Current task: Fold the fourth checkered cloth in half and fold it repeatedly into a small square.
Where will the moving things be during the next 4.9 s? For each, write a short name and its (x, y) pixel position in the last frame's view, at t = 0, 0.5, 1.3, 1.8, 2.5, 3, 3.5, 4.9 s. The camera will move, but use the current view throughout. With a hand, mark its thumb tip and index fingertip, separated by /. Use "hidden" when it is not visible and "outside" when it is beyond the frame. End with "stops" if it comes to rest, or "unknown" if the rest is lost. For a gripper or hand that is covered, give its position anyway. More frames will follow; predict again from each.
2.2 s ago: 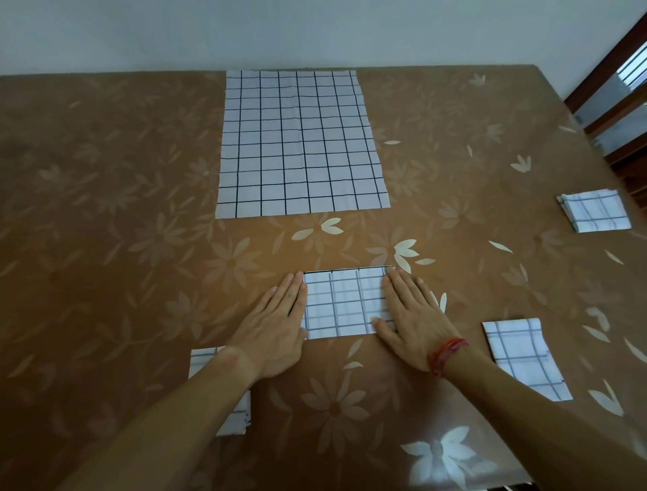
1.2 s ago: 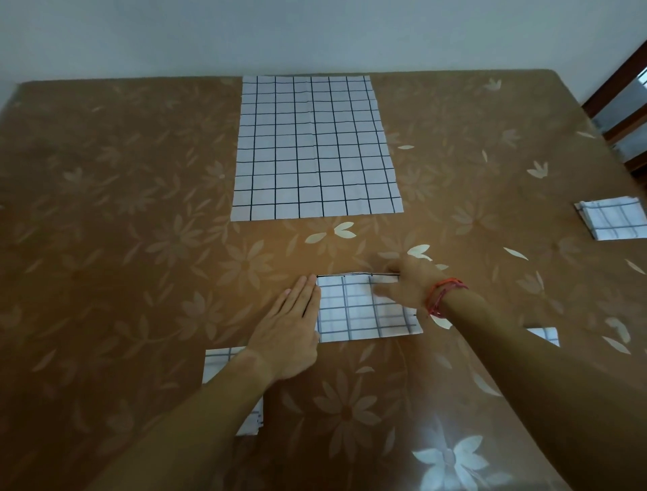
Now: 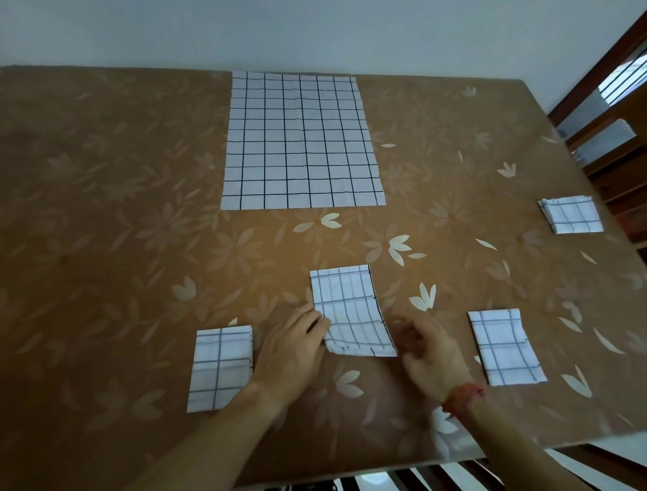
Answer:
white checkered cloth: (351, 311) (349, 316) (348, 297) (350, 290) (357, 280) (347, 290) (345, 290) (350, 278)
left hand: (321, 336)/(324, 321) (321, 337)/(324, 324) (319, 310)/(317, 306) (322, 300)/(328, 278) (318, 297)/(322, 270) (315, 295)/(322, 265) (325, 292)/(328, 261) (314, 259)/(315, 247)
right hand: (410, 353)/(388, 322) (388, 350)/(374, 326) (373, 306)/(377, 307) (372, 292)/(377, 283) (332, 292)/(333, 271) (366, 301)/(368, 269) (363, 301)/(367, 272) (381, 268)/(384, 274)

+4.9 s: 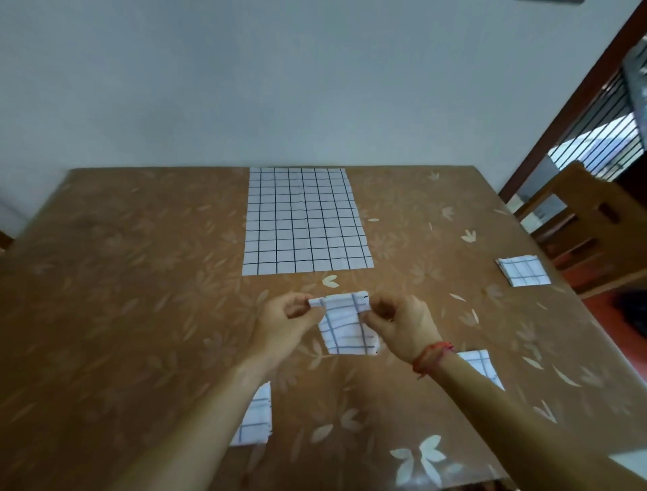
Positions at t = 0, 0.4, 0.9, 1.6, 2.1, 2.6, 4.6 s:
white checkered cloth: (347, 323) (263, 343) (76, 425) outside outside outside outside
left hand: (321, 309)/(322, 301) (225, 351)/(233, 346) (8, 437)/(7, 429) outside outside outside outside
right hand: (368, 315)/(371, 320) (284, 336)/(289, 332) (100, 416)/(114, 431) outside outside outside/(1, 440) outside

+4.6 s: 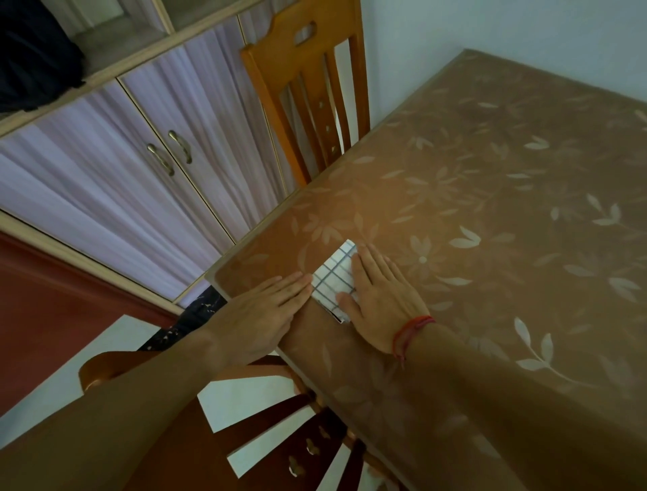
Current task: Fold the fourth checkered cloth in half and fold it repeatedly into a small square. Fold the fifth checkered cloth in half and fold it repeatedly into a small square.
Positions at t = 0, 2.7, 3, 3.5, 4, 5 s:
left hand: (293, 314)/(310, 283) (353, 299)/(363, 289) (494, 328)/(466, 284) outside outside outside
right hand: (340, 288)/(356, 249) (436, 261)/(427, 253) (633, 326)/(602, 289) outside outside outside

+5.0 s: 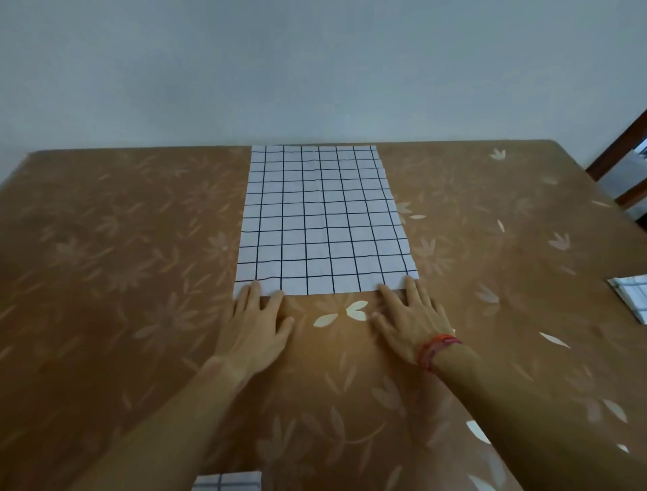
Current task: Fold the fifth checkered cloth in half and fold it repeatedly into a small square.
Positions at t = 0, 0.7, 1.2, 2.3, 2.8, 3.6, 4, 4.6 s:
white checkered cloth: (321, 219) (346, 254) (375, 328) (373, 339) (357, 341) (366, 340) stops
left hand: (291, 312)/(282, 284) (258, 333)/(271, 317) (252, 430)/(252, 450) (364, 465)/(367, 423) (362, 461)/(359, 424) (338, 445)/(344, 393) (278, 436)/(275, 388) (275, 428)/(270, 386)
right hand: (375, 309)/(380, 280) (452, 327)/(454, 333) (549, 446)/(536, 441) (474, 295)/(475, 291) (424, 366)/(432, 327) (342, 452)/(350, 420) (370, 459)/(391, 408) (444, 440)/(465, 408)

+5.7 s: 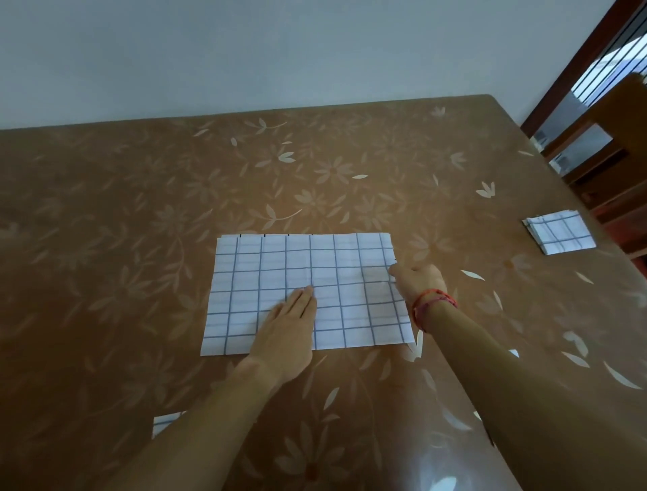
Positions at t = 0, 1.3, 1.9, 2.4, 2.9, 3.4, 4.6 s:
white checkered cloth: (306, 292) (338, 308) (335, 359) (326, 329) (325, 312) stops
left hand: (305, 322)/(314, 284) (303, 368)/(313, 320) (274, 413)/(293, 366) (265, 355)/(262, 380) (287, 348)/(278, 309) (297, 368)/(300, 341) (285, 400)/(281, 358)
right hand: (393, 268)/(395, 282) (370, 425)/(368, 405) unknown

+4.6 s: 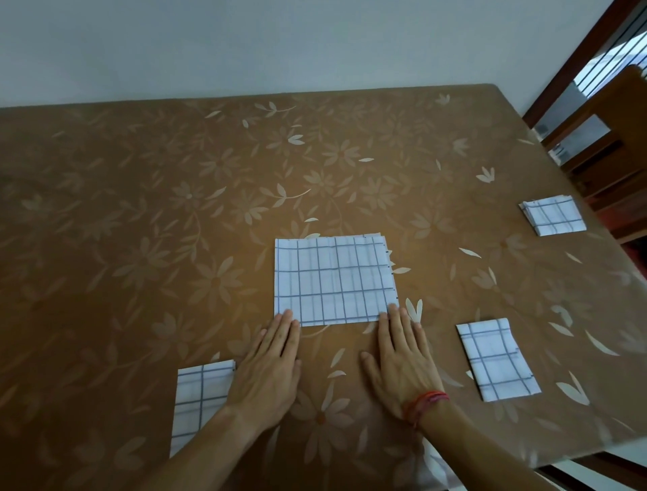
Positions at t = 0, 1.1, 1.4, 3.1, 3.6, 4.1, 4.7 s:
white checkered cloth: (334, 279) (335, 278) (335, 280) hidden (340, 325) (340, 305) (334, 299)
right hand: (366, 350)/(388, 319) (374, 262)/(380, 273) (373, 267)/(379, 273) unknown

